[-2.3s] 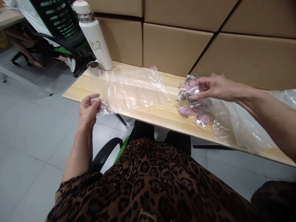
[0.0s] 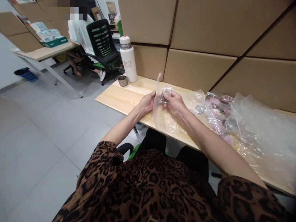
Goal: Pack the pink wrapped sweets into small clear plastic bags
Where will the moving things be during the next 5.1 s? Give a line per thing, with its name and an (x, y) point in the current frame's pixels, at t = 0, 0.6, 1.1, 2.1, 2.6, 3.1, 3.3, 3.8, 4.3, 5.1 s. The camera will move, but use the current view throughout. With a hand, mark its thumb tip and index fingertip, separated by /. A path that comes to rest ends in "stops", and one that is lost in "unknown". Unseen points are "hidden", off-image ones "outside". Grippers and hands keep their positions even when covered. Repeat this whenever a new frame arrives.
clear plastic bag: (173, 108) (173, 110) (172, 108) (174, 104) (180, 97) (184, 99) (184, 103) (187, 101) (178, 93) (182, 99)
small bunch of pink wrapped sweets: (165, 96) (160, 99) (161, 97) (158, 98) (169, 98) (177, 100) (182, 101) (179, 110) hidden hidden
left hand: (159, 92)/(164, 90) (153, 89)/(165, 94) (152, 90)/(163, 93) (163, 93)/(160, 94) (172, 107)/(171, 92) unknown
right hand: (159, 91)/(164, 93) (159, 97)/(165, 96) (161, 94)/(166, 97) (165, 95)/(162, 90) (164, 100)/(163, 96) (172, 108)/(177, 104) (174, 107)/(179, 99) (180, 114)/(180, 108) (174, 117)/(171, 101) (185, 109)/(181, 104)

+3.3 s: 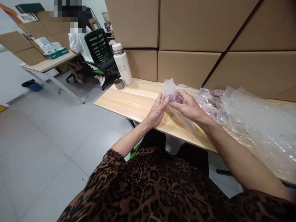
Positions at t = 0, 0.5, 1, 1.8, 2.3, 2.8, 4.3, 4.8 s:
clear plastic bag: (175, 100) (177, 98) (169, 91) (172, 96) (174, 100) (161, 94) (171, 96) (178, 98)
small bunch of pink wrapped sweets: (173, 98) (171, 107) hidden hidden hidden hidden hidden hidden
left hand: (167, 96)/(169, 89) (172, 103)/(172, 100) (165, 98)/(166, 94) (173, 99)/(172, 93) (169, 95)/(169, 89) (154, 89)/(152, 83) (172, 87)/(171, 93) (179, 96)/(179, 97)
right hand: (165, 104)/(170, 96) (170, 111)/(171, 105) (168, 114)/(163, 99) (174, 105)/(171, 101) (174, 107)/(172, 99) (193, 101)/(193, 98) unknown

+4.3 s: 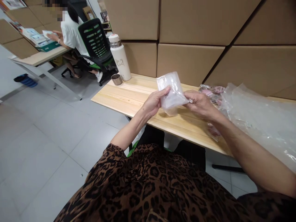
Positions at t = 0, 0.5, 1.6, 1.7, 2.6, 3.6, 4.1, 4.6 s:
clear plastic bag: (171, 93) (179, 95) (154, 84) (157, 86) (154, 81) (151, 78) stops
clear plastic bag: hidden hidden hidden hidden hidden hidden (219, 84) (149, 107)
left hand: (172, 83)/(171, 90) (180, 93)/(179, 93) (154, 84)/(154, 77) (155, 84)/(158, 81) (161, 81)/(158, 76) (182, 90)/(178, 76) (184, 101)/(186, 95) (128, 114)/(127, 105)

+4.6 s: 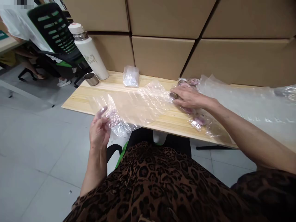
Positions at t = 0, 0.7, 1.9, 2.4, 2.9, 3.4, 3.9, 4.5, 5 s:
clear plastic bag: (132, 108) (109, 114) (118, 111) (122, 111) (125, 111) (127, 110) (129, 110) (141, 110) (148, 103)
small bunch of pink wrapped sweets: (174, 96) (165, 101) (177, 88) (178, 85) (179, 81) (174, 84) (174, 84) (173, 70) (135, 103)
left hand: (109, 119)/(106, 108) (90, 124)/(82, 109) (100, 124)/(97, 113) (103, 125)/(100, 113) (105, 124)/(102, 114) (106, 124)/(103, 115) (109, 123)/(106, 115) (120, 114)/(119, 115) (115, 105)/(124, 107)
right hand: (173, 100)/(171, 98) (171, 105)/(167, 105) (174, 94)/(181, 94) unknown

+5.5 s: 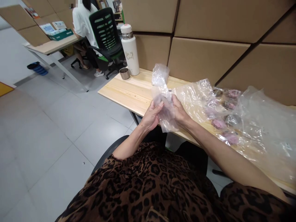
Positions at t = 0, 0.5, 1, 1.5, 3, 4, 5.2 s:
clear plastic bag: (178, 105) (180, 105) (179, 106) (177, 104) (185, 96) (179, 93) (181, 105)
small bunch of pink wrapped sweets: (163, 100) (165, 100) (163, 101) (162, 101) (174, 103) (177, 103) hidden
left hand: (164, 101)/(161, 97) (167, 100)/(165, 98) (168, 102)/(167, 101) (169, 105)/(166, 100) (177, 104)/(174, 99) (178, 104)/(177, 99) (176, 95)/(174, 93)
right hand: (159, 98)/(166, 102) (162, 99)/(169, 97) (164, 102)/(169, 97) (168, 103)/(169, 99) (174, 110)/(184, 101) (178, 114)/(177, 96) (211, 99)/(212, 88)

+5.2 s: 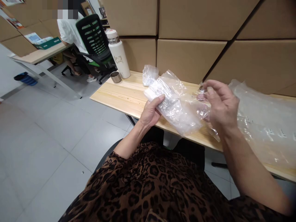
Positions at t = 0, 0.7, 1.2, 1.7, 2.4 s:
clear plastic bag: (171, 103) (178, 114) (171, 92) (186, 98) (186, 100)
left hand: (165, 94)/(163, 92) (178, 103)/(176, 102) (158, 85)/(155, 81) (180, 101)/(176, 89) (182, 106)/(179, 91)
right hand: (198, 96)/(198, 85) (179, 121)/(176, 119) (189, 107)/(182, 106) (176, 106)/(182, 107) unknown

